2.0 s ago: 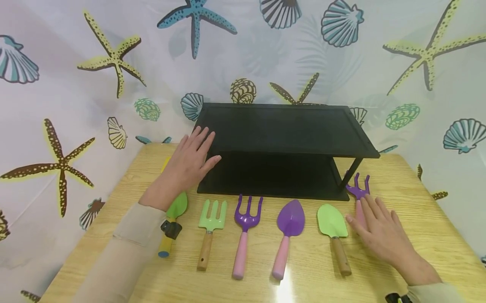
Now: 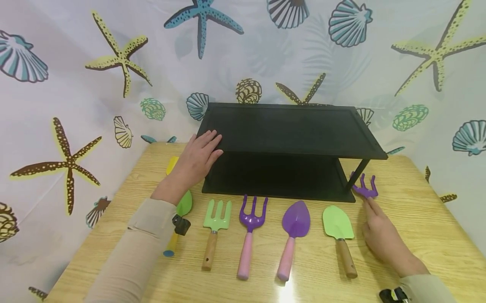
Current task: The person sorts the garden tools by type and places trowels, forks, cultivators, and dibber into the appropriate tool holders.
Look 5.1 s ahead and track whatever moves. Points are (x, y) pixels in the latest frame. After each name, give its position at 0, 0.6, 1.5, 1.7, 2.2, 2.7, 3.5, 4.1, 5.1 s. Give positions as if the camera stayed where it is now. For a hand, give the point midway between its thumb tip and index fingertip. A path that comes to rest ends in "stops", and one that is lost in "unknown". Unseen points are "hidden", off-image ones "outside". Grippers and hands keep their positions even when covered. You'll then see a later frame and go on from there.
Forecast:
purple claw cultivator with pink handle: (369, 200) (370, 198) (394, 172) (400, 159) (397, 134) (366, 126) (349, 126) stops
right hand: (362, 208) (367, 205) (387, 179) (394, 167) (390, 143) (361, 136) (342, 136) (338, 136) (354, 150)

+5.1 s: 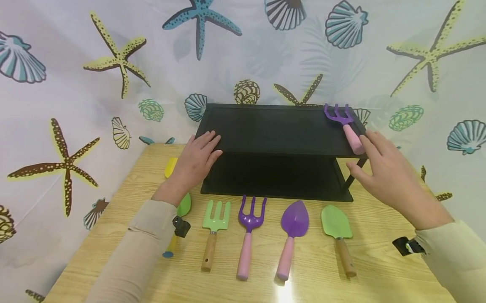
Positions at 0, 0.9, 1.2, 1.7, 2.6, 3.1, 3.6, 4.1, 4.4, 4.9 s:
light green trowel with wooden handle: (339, 238) (339, 238) (339, 238) (339, 238) (339, 238) (342, 237) (345, 231) (344, 220) (342, 212) (341, 199)
right hand: (351, 150) (347, 190) (341, 204) (335, 226) (331, 243) (338, 242) (340, 236) (339, 226) (337, 219) (335, 206)

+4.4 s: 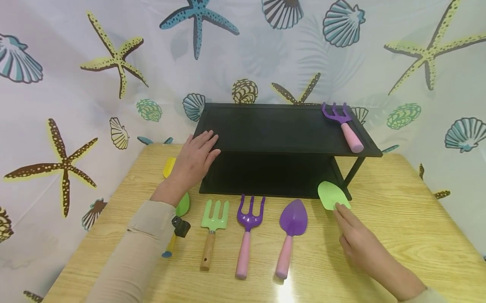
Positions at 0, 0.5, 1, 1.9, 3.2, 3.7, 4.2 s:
light green trowel with wooden handle: (340, 210) (339, 198) (336, 188) (329, 178) (324, 174) stops
right hand: (335, 218) (333, 204) (329, 194) (321, 182) (317, 178) stops

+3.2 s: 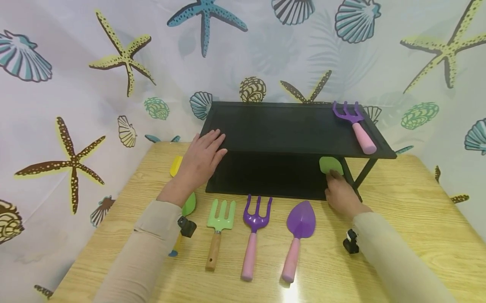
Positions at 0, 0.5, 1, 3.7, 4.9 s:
purple trowel with pink handle: (297, 238) (297, 238) (297, 238) (304, 236) (308, 201)
right hand: (326, 179) (322, 179) (323, 178) (305, 248) (307, 210)

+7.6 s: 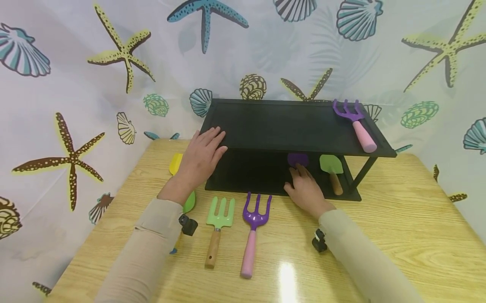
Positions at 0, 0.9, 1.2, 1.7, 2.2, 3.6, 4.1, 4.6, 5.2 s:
right hand: (288, 174) (303, 183) (323, 184) (370, 176) (380, 151) (364, 144) stops

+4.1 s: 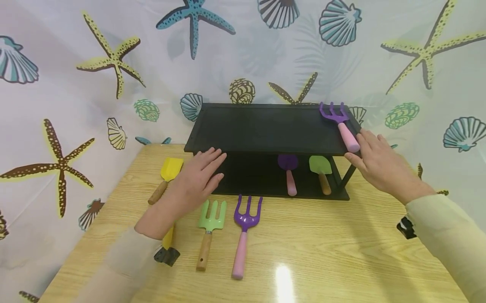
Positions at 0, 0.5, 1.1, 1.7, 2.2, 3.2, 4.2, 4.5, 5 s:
purple three-prong fork with pink handle: (244, 234) (244, 234) (244, 234) (244, 234) (244, 234) (243, 231) (249, 218) (255, 211) (264, 195)
left hand: (226, 166) (235, 188) (242, 205) (256, 231) (257, 240) (246, 239) (249, 225) (255, 219) (265, 208)

